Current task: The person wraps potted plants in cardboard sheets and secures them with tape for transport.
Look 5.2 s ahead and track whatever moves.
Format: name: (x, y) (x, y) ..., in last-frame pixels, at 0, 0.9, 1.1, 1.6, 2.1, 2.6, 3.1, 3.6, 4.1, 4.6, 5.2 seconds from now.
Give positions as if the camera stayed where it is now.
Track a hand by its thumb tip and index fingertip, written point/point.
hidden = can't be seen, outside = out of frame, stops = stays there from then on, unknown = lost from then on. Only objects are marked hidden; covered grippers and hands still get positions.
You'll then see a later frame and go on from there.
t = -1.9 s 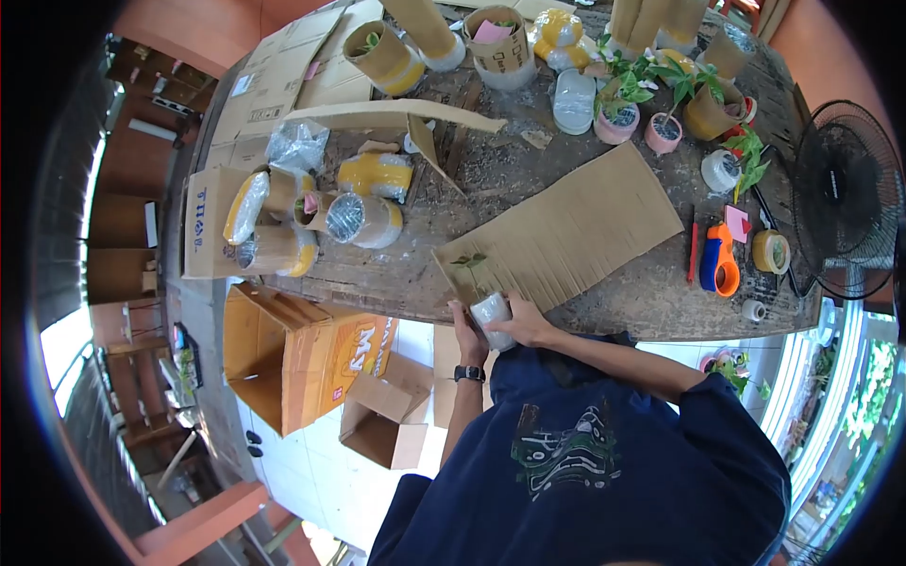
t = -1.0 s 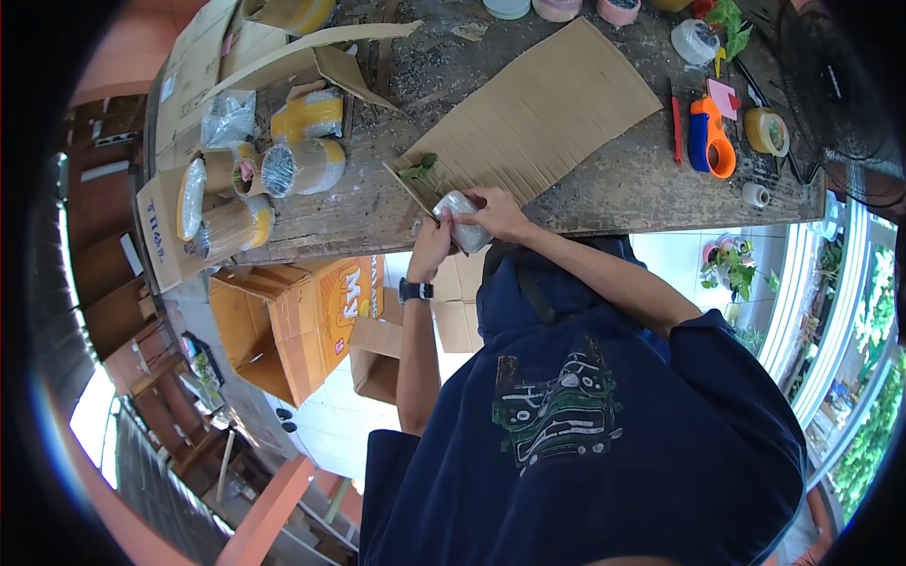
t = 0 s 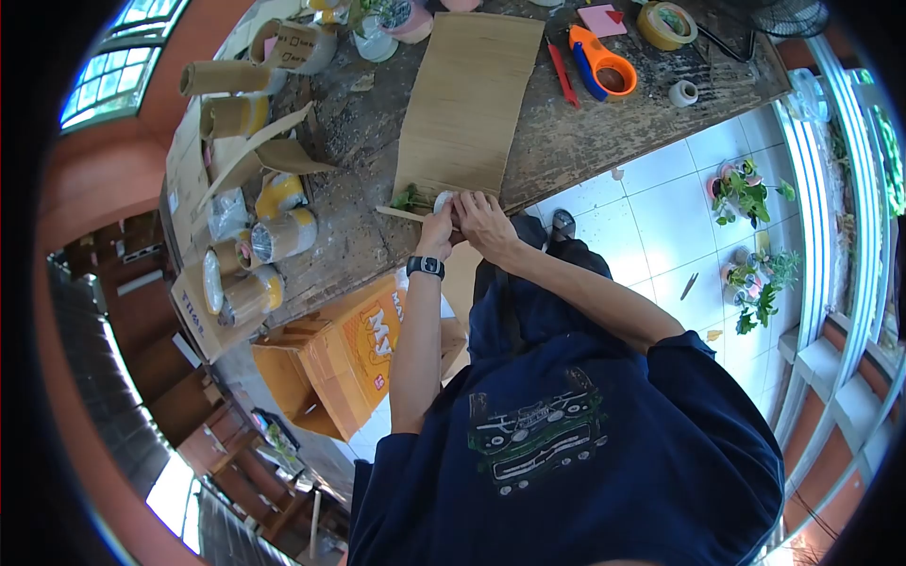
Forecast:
brown cardboard wrapping sheet: (462, 113) (435, 135) (395, 145) (379, 133) (379, 137) (377, 135) (384, 137) (391, 143) (388, 143) (388, 145) (385, 135)
small plant in plastic-wrapped pot: (444, 204) (496, 212) (489, 195) (470, 156) (472, 151) (472, 149) (471, 150) (467, 183) (463, 179) (477, 152) (485, 160)
orange and blue tape dispenser: (602, 65) (602, 65) (602, 65) (602, 65) (602, 62) (466, 170) (459, 163) (446, 160) (453, 159) (467, 165) (516, 190)
left hand: (446, 193)/(460, 202) (504, 242)/(482, 185) (485, 217)/(447, 168) (478, 183)/(454, 152) (479, 177)/(458, 155) (483, 179)/(457, 152) (487, 187)/(450, 152) (485, 184)/(448, 152) (480, 181)/(452, 150) (485, 189)/(467, 152) (488, 186)/(471, 155)
right hand: (468, 223)/(459, 193) (519, 222)/(495, 209) (494, 201)/(469, 186) (493, 158)/(464, 136) (583, 85)/(606, 78) (468, 174)/(479, 196) (458, 163)/(473, 184) (441, 160)/(460, 179) (440, 156)/(462, 170) (464, 171)/(485, 187) (518, 204)/(539, 225)

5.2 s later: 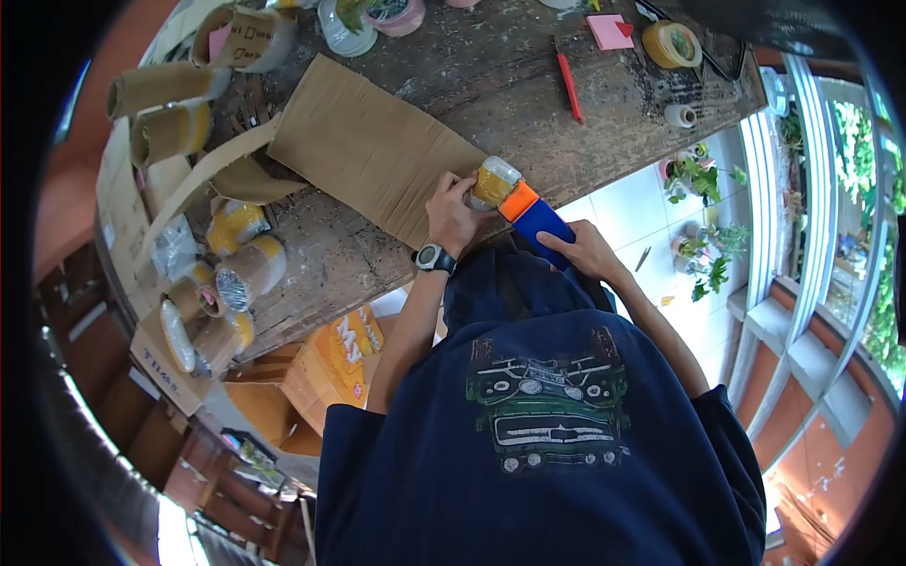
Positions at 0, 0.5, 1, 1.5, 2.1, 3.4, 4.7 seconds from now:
brown cardboard wrapping sheet: (375, 153) (396, 157) (398, 151) (390, 151) (373, 133) (358, 144) (389, 155)
small plant in plastic-wrapped pot: (494, 183) (499, 178) (492, 173) (483, 170) (466, 161) (452, 152) hidden
orange and blue tape dispenser: (537, 222) (538, 215) (553, 224) (531, 204) (521, 204) (544, 146) (531, 99)
left hand: (499, 211)/(478, 177) (499, 214)/(484, 158) (492, 204)/(472, 149) (490, 202)/(462, 155) (473, 188)/(447, 148) (461, 185)/(433, 141) (484, 214)/(447, 171)
right hand: (541, 237)/(555, 254) (542, 223)/(557, 240) (556, 237)/(574, 246) (530, 212)/(550, 226) (525, 219)/(550, 230) (517, 164)/(539, 173) (494, 196)/(454, 169)

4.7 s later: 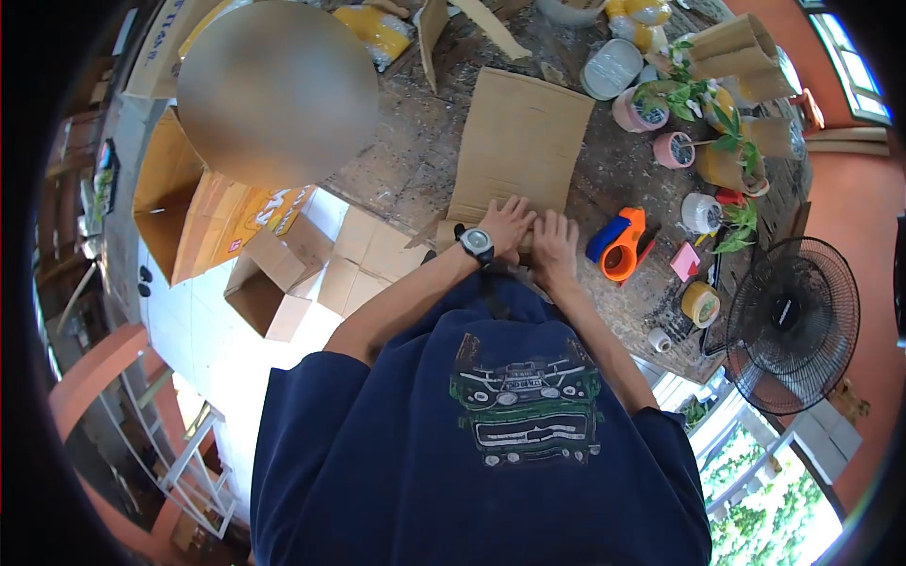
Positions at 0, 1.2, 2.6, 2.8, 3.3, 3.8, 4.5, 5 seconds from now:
brown cardboard wrapping sheet: (517, 158) (555, 184) (495, 186) (486, 156) (553, 146) (457, 183) (521, 174) (576, 175)
small plant in plastic-wrapped pot: hidden hidden (473, 237) (404, 203) hidden hidden hidden hidden
left hand: (508, 261)/(526, 213) (486, 256)/(447, 208) (503, 277)/(506, 237) (498, 280)/(485, 240) (431, 211)/(463, 191) (471, 210)/(474, 191) (494, 216)/(491, 184) (573, 260)/(558, 187)
right hand: (535, 263)/(542, 222) (515, 266)/(535, 239) (491, 252)/(515, 210) (485, 279)/(512, 214) (540, 255)/(567, 216) (524, 284)/(539, 209) (530, 260)/(518, 206) (528, 242)/(570, 186)

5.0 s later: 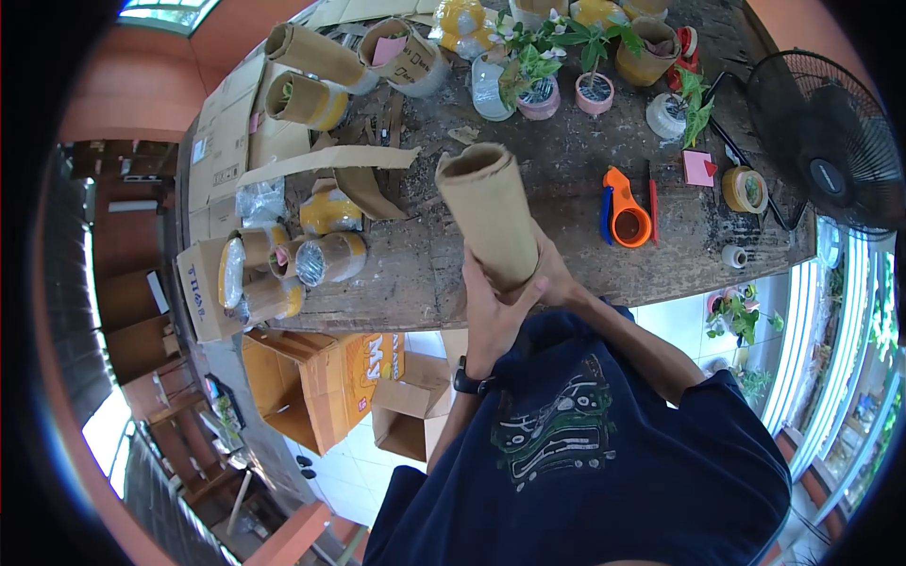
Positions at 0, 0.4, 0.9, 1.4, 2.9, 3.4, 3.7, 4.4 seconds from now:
brown cardboard wrapping sheet: (490, 215) (474, 228) (499, 267) (517, 273) (521, 342) (504, 285) (496, 255) (521, 241)
left hand: (535, 277)/(484, 236) (530, 271)/(487, 238) (530, 279)/(506, 246) (525, 259)/(499, 238) (508, 260)/(522, 261) (509, 273)/(501, 246) (548, 258)/(516, 226) (550, 256)/(518, 230)
right hand: (498, 289)/(502, 222) (501, 291)/(510, 224) (504, 276)/(503, 234) (508, 275)/(507, 233) (516, 312)/(496, 278) (540, 256)/(520, 231) (535, 235)/(525, 216) (597, 220)/(615, 222)

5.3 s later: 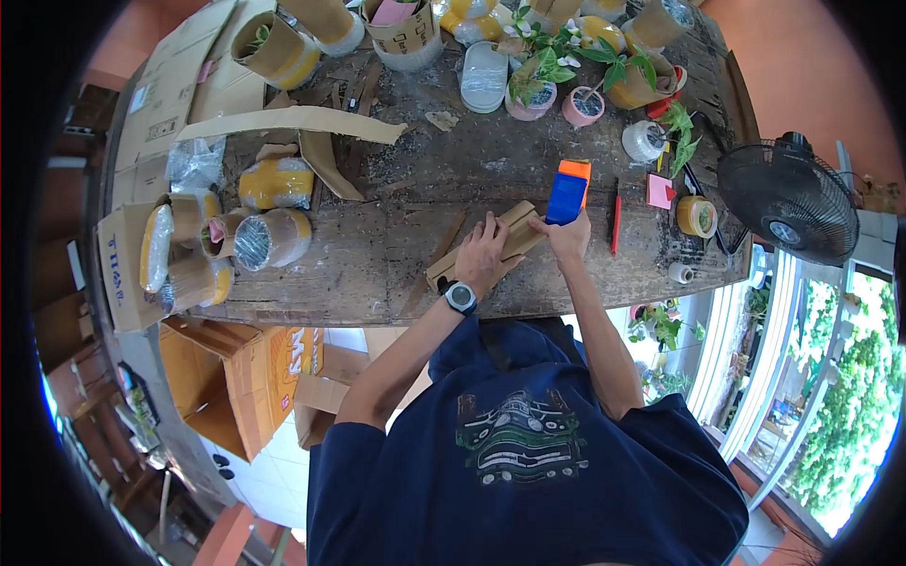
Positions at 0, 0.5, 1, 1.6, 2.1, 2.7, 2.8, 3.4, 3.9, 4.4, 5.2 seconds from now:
brown cardboard wrapping sheet: (490, 245) (490, 248) (488, 254) (488, 255) (489, 256) (491, 255) (489, 254) (482, 266) stops
orange and blue tape dispenser: (568, 194) (552, 178) (551, 185) (555, 191) (551, 193) (551, 188) (553, 187) (538, 248) (540, 250) (549, 263) (553, 264)
left hand: (520, 256)/(502, 220) (522, 262)/(509, 234) (526, 262)/(519, 220) (529, 259)/(519, 219) (530, 260)/(521, 222) (517, 269)/(502, 231) (516, 268)/(501, 231) (511, 268)/(506, 247) (516, 269)/(510, 258) (517, 270)/(513, 256) (523, 275)/(515, 254)
right hand: (530, 220)/(560, 212) (524, 219)/(553, 196) (529, 231)/(552, 201) (532, 225)/(559, 211) (532, 222)/(555, 215) (530, 222)/(557, 210) (531, 221)/(557, 208) (532, 239)/(540, 256) (519, 225)/(534, 234) (544, 261)/(554, 276) (552, 268)/(554, 286)

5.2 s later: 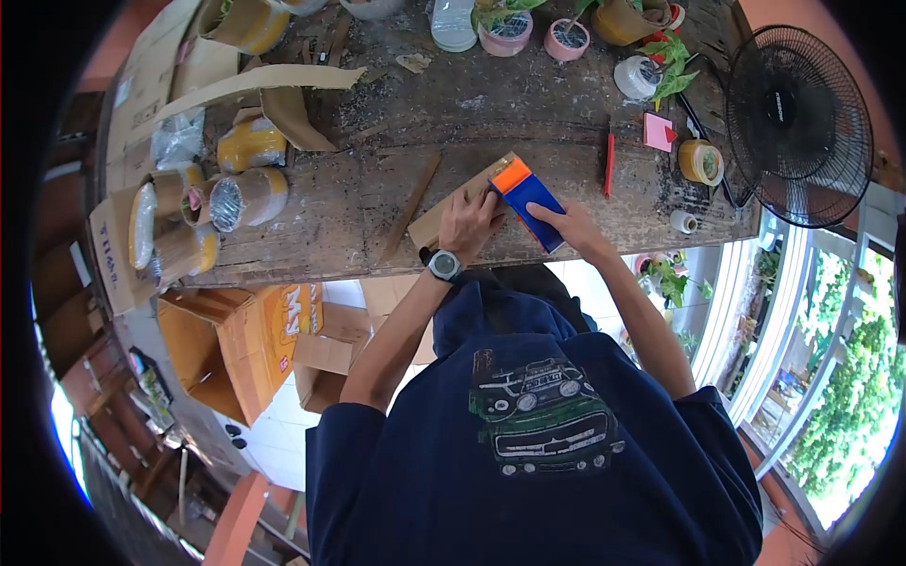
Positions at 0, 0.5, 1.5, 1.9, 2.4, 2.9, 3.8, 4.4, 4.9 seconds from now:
brown cardboard wrapping sheet: (464, 208) (469, 205) (458, 180) (450, 169) (447, 150) (433, 137) (422, 151) (420, 151) (431, 174)
orange and blue tape dispenser: (531, 202) (543, 223) (525, 202) (520, 191) (507, 191) (499, 185) (500, 205) (485, 163) (498, 195)
left hand: (502, 216)/(491, 194) (498, 216)/(488, 175) (482, 190)/(473, 146) (476, 187)/(467, 130) (462, 167)/(464, 106) (450, 151)/(454, 106) (450, 170)/(440, 128) (450, 161)/(439, 108) (449, 189)/(437, 121)
right hand: (529, 206)/(536, 228) (543, 227)/(544, 250) (529, 209)/(538, 233) (520, 197)/(529, 224) (504, 194)/(517, 220) (496, 191)/(506, 215) (502, 207)/(502, 236) (489, 170)/(499, 202) (496, 198)/(515, 223)

